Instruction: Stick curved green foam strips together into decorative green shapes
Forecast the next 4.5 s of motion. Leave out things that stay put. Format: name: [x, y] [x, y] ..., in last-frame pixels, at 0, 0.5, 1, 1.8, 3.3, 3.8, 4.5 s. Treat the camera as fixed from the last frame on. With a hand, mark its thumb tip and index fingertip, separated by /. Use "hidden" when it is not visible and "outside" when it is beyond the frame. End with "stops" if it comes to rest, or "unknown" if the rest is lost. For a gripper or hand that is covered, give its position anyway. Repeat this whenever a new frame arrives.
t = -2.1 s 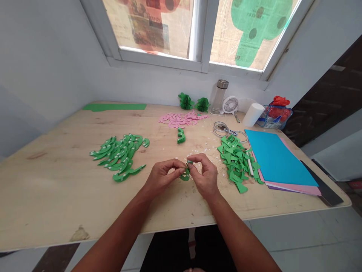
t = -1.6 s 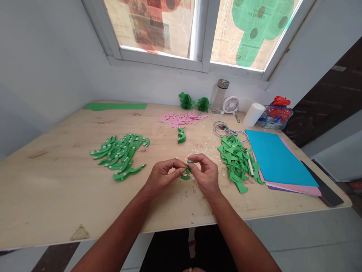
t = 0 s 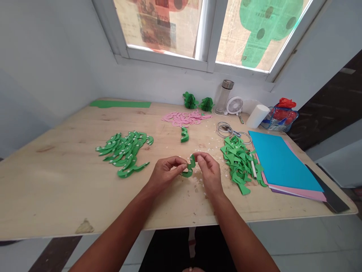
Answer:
curved green foam strip piece: [190, 166] [189, 170] [189, 170] [190, 170] [182, 158] [180, 158] [179, 160]
left hand: [187, 167]/[187, 168] [189, 167]/[188, 171] [189, 168]/[188, 172] [189, 168]/[188, 171] [182, 160]/[180, 162] [179, 159]/[177, 160] [178, 160]/[177, 161]
right hand: [198, 158]/[193, 156] [193, 161]/[192, 161] [194, 161]/[191, 161] [194, 160]/[191, 161] [186, 167]/[185, 172] [187, 167]/[184, 171] [186, 170]/[183, 170]

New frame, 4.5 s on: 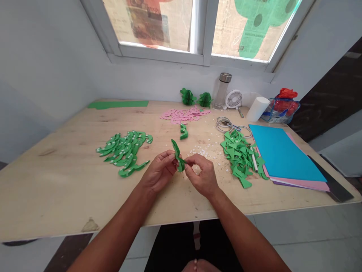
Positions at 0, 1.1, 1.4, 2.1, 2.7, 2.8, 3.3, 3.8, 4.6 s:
right hand: [185, 166]/[182, 166] [189, 164]/[187, 167] [186, 168]/[186, 168] [189, 167]/[183, 168] [181, 171]/[180, 167] [181, 171]/[180, 167] [180, 171]/[181, 166] [186, 165]/[183, 165] [188, 163]/[186, 160]

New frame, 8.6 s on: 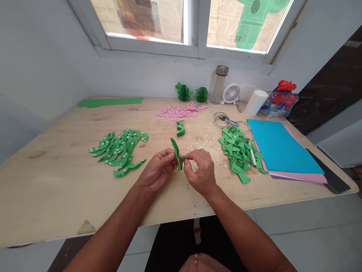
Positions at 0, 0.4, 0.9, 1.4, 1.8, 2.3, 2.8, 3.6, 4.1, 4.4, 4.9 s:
left hand: [177, 156]/[175, 157] [176, 156]/[174, 157] [175, 153]/[174, 153] [173, 151]/[173, 151] stops
right hand: [187, 161]/[184, 164] [188, 160]/[186, 163] [189, 160]/[186, 164] [194, 155]/[192, 157] [191, 156]/[188, 158] [182, 163]/[182, 164] [185, 160]/[185, 161] stops

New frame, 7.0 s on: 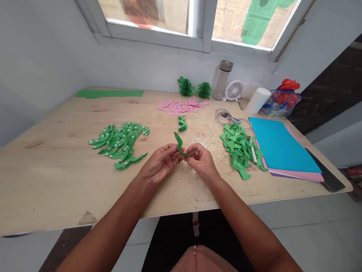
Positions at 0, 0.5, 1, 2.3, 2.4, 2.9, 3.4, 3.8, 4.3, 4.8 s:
left hand: [180, 149]/[177, 149] [177, 146]/[175, 146] [178, 147]/[176, 146] [174, 145]/[174, 145] [174, 145]/[175, 145] [175, 145]/[175, 145] stops
right hand: [186, 159]/[188, 155] [185, 158]/[186, 158] [184, 157]/[186, 160] [186, 158]/[186, 159] [185, 158]/[186, 159] [186, 156]/[185, 163] [186, 156]/[186, 161] [186, 156]/[187, 159] stops

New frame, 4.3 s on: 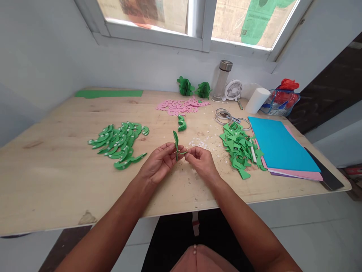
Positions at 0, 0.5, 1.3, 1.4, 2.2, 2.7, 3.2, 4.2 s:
curved green foam strip piece: [177, 147] [177, 147] [177, 146] [176, 145] [174, 143] [182, 146] [182, 149] [191, 141]
left hand: [177, 146]/[176, 146] [177, 146]/[176, 147] [175, 145]/[175, 145] [174, 145]/[174, 144] [174, 143]/[172, 144] [181, 146]/[178, 148] [181, 148]/[179, 150] [187, 153]/[186, 156]
right hand: [185, 155]/[186, 158] [185, 155]/[186, 157] [186, 156]/[185, 158] [186, 157]/[186, 158] [190, 152]/[189, 153] [185, 152]/[183, 154] [184, 153]/[185, 158] [192, 147]/[191, 150]

